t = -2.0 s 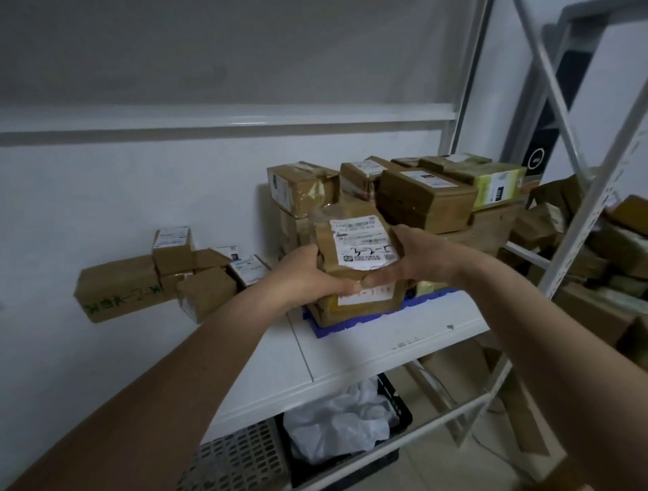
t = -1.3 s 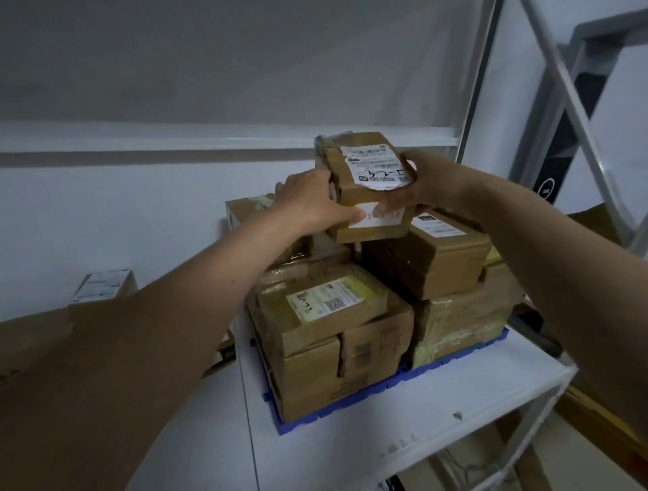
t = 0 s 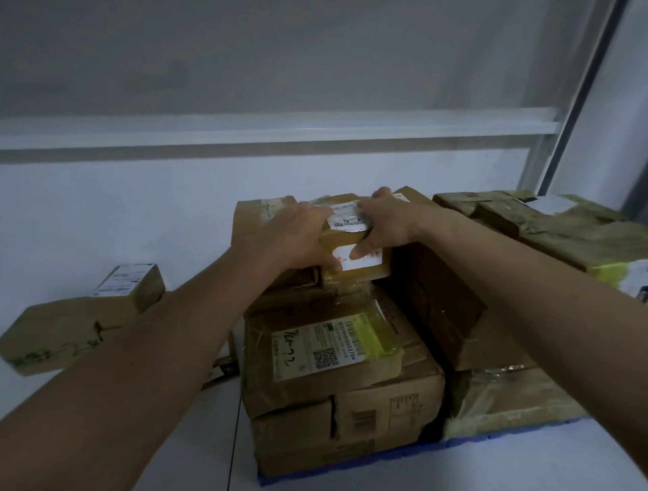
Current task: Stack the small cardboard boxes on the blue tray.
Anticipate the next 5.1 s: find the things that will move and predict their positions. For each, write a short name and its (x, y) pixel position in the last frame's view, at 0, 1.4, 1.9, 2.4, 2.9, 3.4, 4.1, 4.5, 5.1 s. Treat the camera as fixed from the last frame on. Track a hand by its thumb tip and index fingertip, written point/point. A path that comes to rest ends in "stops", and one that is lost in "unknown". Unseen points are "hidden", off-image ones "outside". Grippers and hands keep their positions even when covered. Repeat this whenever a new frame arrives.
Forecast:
cardboard box with green handwriting: (53, 334) (53, 334) (53, 334) (53, 334) (53, 334) (40, 330) outside outside (221, 334)
left hand: (345, 266)/(333, 216) (156, 352)/(150, 303) outside outside outside (18, 376)/(1, 347) outside outside (160, 375)/(140, 323)
right hand: (350, 258)/(358, 223) (187, 329)/(168, 280) outside/(55, 425) outside/(12, 431) (26, 394)/(58, 346) (59, 346)/(78, 322) outside/(10, 380) outside/(16, 420) (293, 341)/(323, 302)

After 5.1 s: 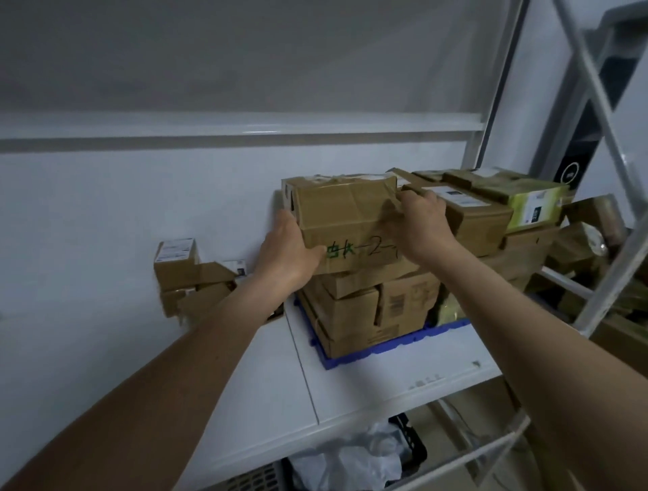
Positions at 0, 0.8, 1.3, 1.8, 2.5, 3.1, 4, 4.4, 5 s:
cardboard box with green handwriting: (347, 224) (365, 232) (353, 232) stops
left hand: (326, 241)/(301, 222) (375, 283)/(320, 238) (341, 282)/(313, 246) (330, 279)/(294, 250) (292, 334)/(273, 304) (211, 352)/(190, 322) (224, 321)/(211, 288) (235, 315)/(220, 283) (245, 301)/(243, 283)
right hand: (391, 219)/(397, 204) (381, 239)/(392, 227) (373, 247)/(388, 233) (415, 262)/(412, 255) (305, 335)/(294, 286) (235, 352)/(231, 308) (239, 306)/(263, 279) (241, 310)/(269, 278) (230, 318)/(268, 267)

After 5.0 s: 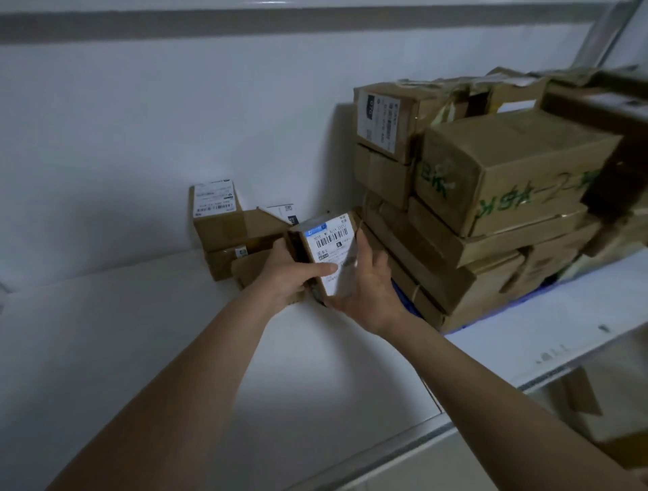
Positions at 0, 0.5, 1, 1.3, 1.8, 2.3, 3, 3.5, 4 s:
cardboard box with green handwriting: (511, 170) (511, 170) (511, 170) (511, 170) (504, 163) (495, 175) (495, 171) (508, 170) (488, 169)
small box with black tape and blue-white label: (328, 255) (418, 344) outside outside outside (628, 152) (615, 163) (619, 175) (635, 169)
left hand: (337, 274)/(322, 245) (417, 387)/(402, 291) outside outside (647, 120)/(616, 92) (612, 139)/(608, 105) (619, 163)/(585, 120) (646, 190)/(615, 107) (573, 198)/(582, 132)
right hand: (322, 298)/(362, 225) (429, 355)/(420, 268) outside outside outside (620, 110)/outside (584, 118)/(591, 89) (594, 123)/(594, 83) (626, 206)/(578, 121)

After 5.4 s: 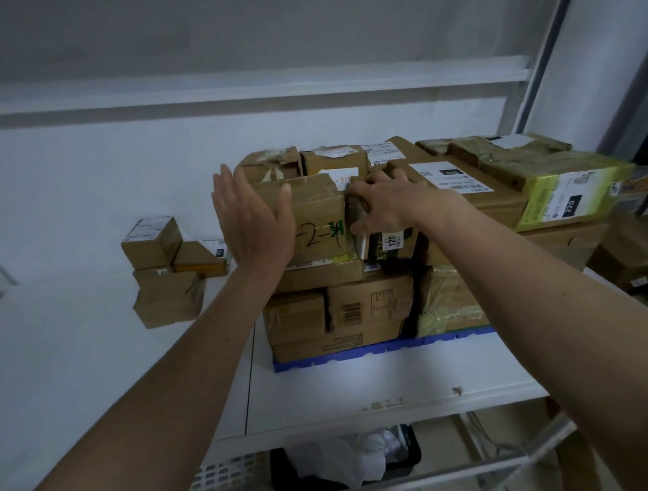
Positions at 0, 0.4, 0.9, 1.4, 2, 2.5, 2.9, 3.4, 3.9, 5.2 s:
small box with black tape and blue-white label: (383, 227) (378, 224) (385, 236) (379, 240) (380, 243) (387, 248) stops
left hand: (282, 185)/(235, 167) (319, 227)/(290, 204) (346, 274)/(356, 265) (336, 268)/(349, 262) (308, 221)/(283, 178) (268, 216)/(237, 198) (250, 216)/(240, 224) (259, 217)/(239, 227) (260, 271)/(246, 260) (109, 338)/(104, 313)
right hand: (348, 229)/(346, 185) (350, 225)/(344, 182) (359, 232)/(351, 198) (375, 256)/(359, 207) (359, 237)/(357, 198) (342, 226)/(351, 202) (337, 233)/(349, 204) (344, 231)/(357, 207) (264, 280)/(262, 263) (142, 333)/(146, 294)

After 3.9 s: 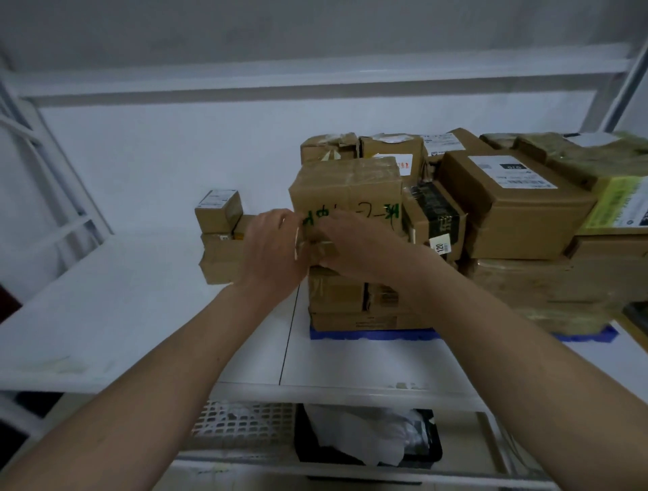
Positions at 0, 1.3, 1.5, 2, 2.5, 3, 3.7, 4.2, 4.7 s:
small plain brown cardboard box: (223, 262) (223, 262) (224, 259) (231, 263) (216, 256) (261, 290) (446, 197) (440, 172) (435, 175)
left hand: (310, 241)/(298, 230) (180, 284)/(178, 264) (198, 274)/(194, 250) (215, 275)/(210, 246) (213, 295)/(190, 230) (229, 328)/(240, 238) (411, 259)/(389, 141) (387, 238)/(378, 174) (380, 232)/(375, 170)
right hand: (312, 248)/(312, 234) (205, 285)/(211, 253) (218, 273)/(227, 235) (227, 277)/(238, 236) (190, 275)/(230, 246) (190, 290)/(258, 270) (410, 212)/(471, 165) (412, 172)/(459, 152) (404, 191)/(426, 151)

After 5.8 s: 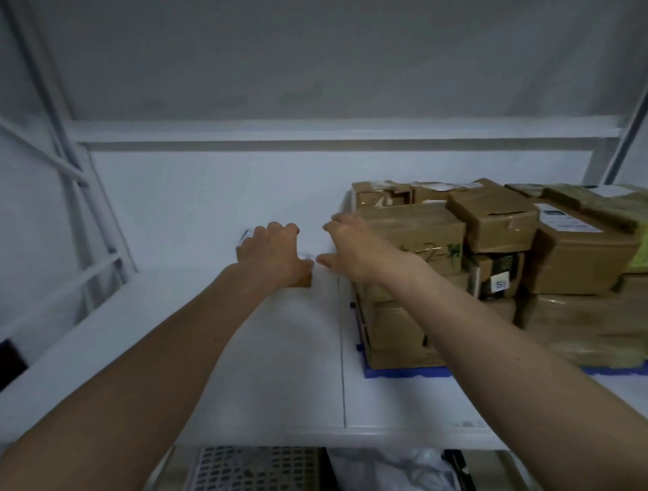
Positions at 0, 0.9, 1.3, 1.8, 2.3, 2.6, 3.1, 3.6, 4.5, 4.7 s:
small cardboard box with white shipping label: (245, 243) (245, 243) (253, 249) (254, 243) (265, 223) (305, 203) (540, 194) (636, 165) (493, 170) (484, 180)
left hand: (316, 262)/(295, 236) (214, 318)/(203, 291) (247, 271)/(226, 249) (247, 256)/(241, 243) (236, 240)/(237, 223) (273, 222)/(270, 204) (529, 226)/(515, 175) (621, 190)/(616, 168) (491, 171)/(474, 149) (485, 180)/(462, 153)
right hand: (316, 254)/(327, 227) (235, 308)/(253, 285) (251, 275)/(265, 251) (253, 262)/(256, 249) (264, 251)/(272, 223) (308, 240)/(315, 201) (603, 160)/(591, 159) outside (527, 162)/(516, 138) (521, 171)/(508, 151)

